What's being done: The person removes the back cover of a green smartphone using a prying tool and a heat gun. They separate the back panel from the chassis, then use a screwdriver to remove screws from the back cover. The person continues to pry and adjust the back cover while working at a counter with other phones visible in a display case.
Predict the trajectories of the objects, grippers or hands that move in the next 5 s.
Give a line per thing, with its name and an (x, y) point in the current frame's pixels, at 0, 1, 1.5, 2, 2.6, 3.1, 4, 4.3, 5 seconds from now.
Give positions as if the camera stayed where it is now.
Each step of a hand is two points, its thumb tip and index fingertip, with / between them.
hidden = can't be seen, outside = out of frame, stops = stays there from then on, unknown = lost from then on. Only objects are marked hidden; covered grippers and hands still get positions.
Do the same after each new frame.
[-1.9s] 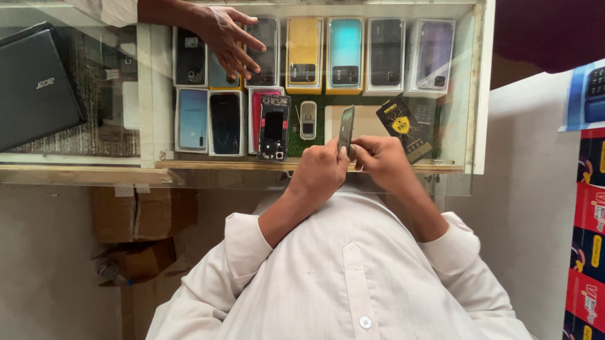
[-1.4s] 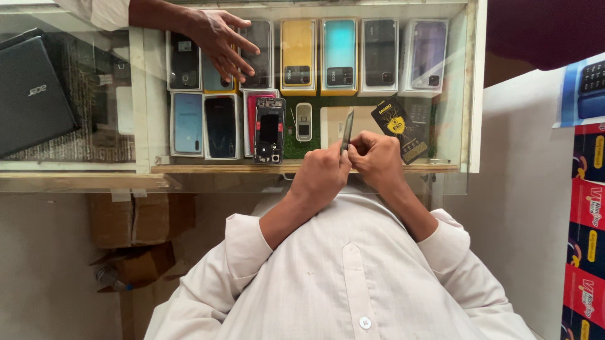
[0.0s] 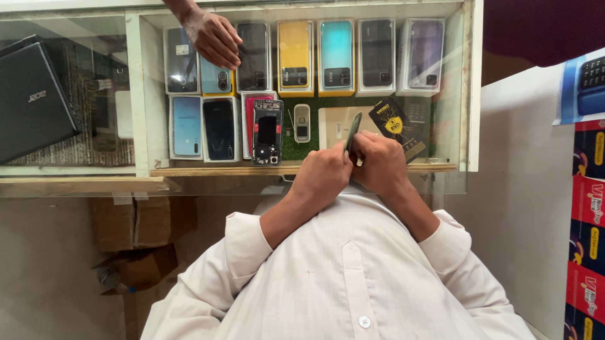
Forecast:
green phone back cover: (351, 138) (341, 156) (344, 157) (343, 154) (332, 154) (323, 150) (316, 196) (325, 227) (324, 244)
left hand: (349, 155)/(345, 156) (337, 149)/(347, 151) (344, 153)/(345, 155) (341, 153)/(337, 159) (333, 151)/(331, 153) (322, 150)/(322, 153) (313, 198)/(317, 198) (324, 231)/(326, 231) (322, 253)/(322, 256)
right hand: (347, 155)/(356, 151) (382, 166)/(385, 162) (363, 149)/(360, 156) (358, 149)/(355, 157) (345, 148)/(346, 153) (333, 145)/(333, 153) (329, 188)/(327, 196) (336, 220)/(332, 228) (336, 239)/(331, 245)

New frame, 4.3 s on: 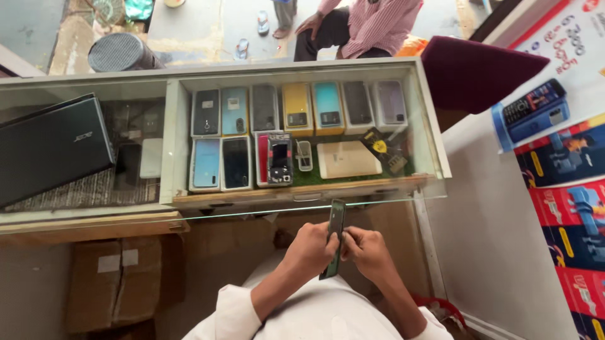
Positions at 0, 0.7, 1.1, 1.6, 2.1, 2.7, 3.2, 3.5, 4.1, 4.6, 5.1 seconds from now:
green phone back cover: (335, 238) (336, 251) (308, 252) (309, 283) outside outside outside outside outside outside outside
left hand: (336, 235)/(337, 237) (337, 253)/(337, 258) (306, 251)/(306, 253) (306, 285)/(305, 289) outside outside outside outside outside outside outside
right hand: (343, 234)/(340, 243) (346, 248)/(342, 257) (318, 252)/(315, 261) (318, 281)/(317, 293) outside outside outside outside outside outside outside

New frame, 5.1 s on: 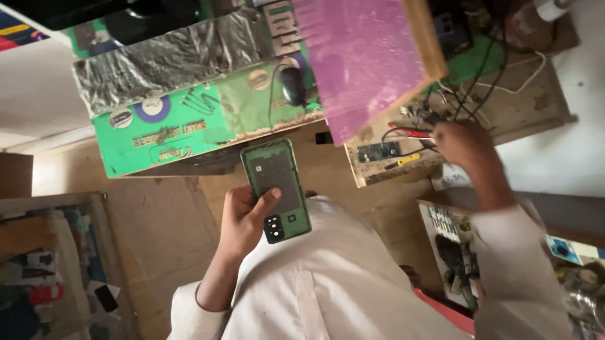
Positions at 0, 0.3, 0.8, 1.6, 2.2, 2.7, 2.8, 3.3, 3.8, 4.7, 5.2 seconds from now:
green phone back cover: (276, 191) (257, 193) (100, 274) outside outside outside outside outside outside outside outside
thin metal prying tool: hidden hidden (164, 172) outside outside outside outside outside outside outside outside
left hand: (277, 191)/(284, 191) (254, 191)/(261, 191) (95, 280)/(91, 249) outside outside outside outside outside outside outside outside
right hand: (433, 139)/(432, 138) (395, 207)/(378, 196) (164, 183)/(161, 177) outside outside outside outside outside outside outside outside

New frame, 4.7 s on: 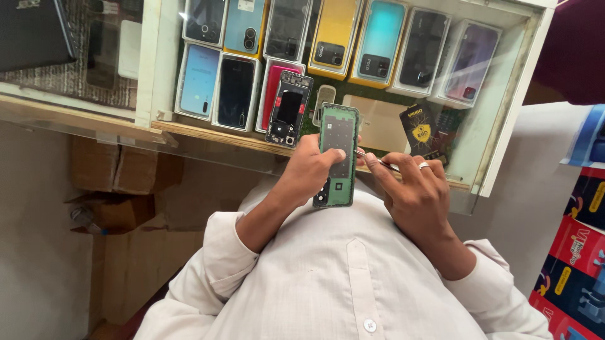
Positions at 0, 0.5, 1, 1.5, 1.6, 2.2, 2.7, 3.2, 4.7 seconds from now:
green phone back cover: (337, 155) (341, 151) (344, 145) stops
thin metal prying tool: (389, 165) (392, 161) (394, 154) (394, 151) (392, 154) (392, 156) (389, 154) (391, 155) (397, 148)
left hand: (341, 155)/(357, 145) (346, 149)/(362, 137) (349, 141)/(365, 128) (347, 140)/(365, 127) (348, 141)/(365, 127) (346, 143)/(362, 130) (347, 143)/(362, 128) (348, 146)/(364, 133) (349, 144)/(366, 133)
right hand: (384, 172)/(369, 156) (389, 167)/(372, 151) (391, 155)/(374, 142) (387, 159)/(376, 142) (386, 160)/(375, 144) (384, 159)/(371, 143) (380, 155)/(375, 141) (383, 153)/(376, 140) (386, 148)/(391, 142)

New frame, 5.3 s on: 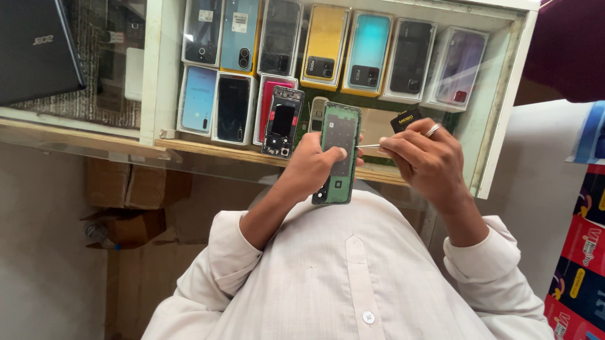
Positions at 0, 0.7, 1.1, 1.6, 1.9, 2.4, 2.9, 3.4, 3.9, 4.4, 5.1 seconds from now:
thin metal prying tool: (389, 145) (388, 146) (387, 146) (389, 149) (388, 146) (384, 157) (384, 152) (387, 148) stops
left hand: (343, 152)/(359, 140) (340, 152)/(353, 133) (340, 152)/(353, 133) (339, 156)/(351, 137) (340, 150)/(353, 134) (356, 146)/(360, 140) (345, 142)/(355, 134) (342, 145)/(356, 138) (338, 143)/(348, 133) stops
right hand: (381, 148)/(386, 144) (380, 149)/(383, 142) (381, 148)/(387, 146) (379, 152)/(382, 145) (378, 151)/(373, 139) (373, 160)/(376, 151) (381, 154)/(380, 147) (382, 149)/(385, 148) (390, 149)/(377, 142) (390, 151)/(372, 140) (380, 148)/(380, 143)

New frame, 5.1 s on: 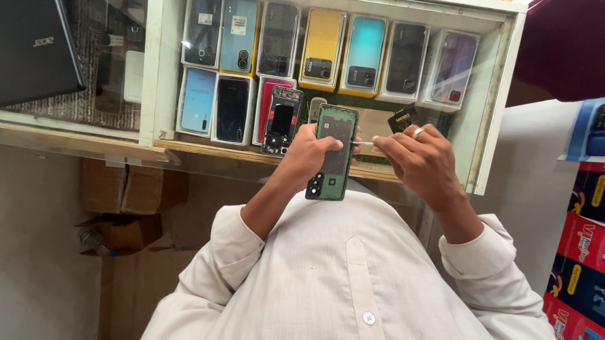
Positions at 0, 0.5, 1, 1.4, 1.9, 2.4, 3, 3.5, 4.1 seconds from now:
left hand: (339, 143)/(351, 131) (335, 145)/(349, 133) (339, 145)/(350, 133) (348, 144)/(354, 136) (352, 136)/(350, 135) (352, 141)/(350, 134) (348, 136)/(347, 137) (338, 133)/(347, 129) (336, 133)/(345, 126)

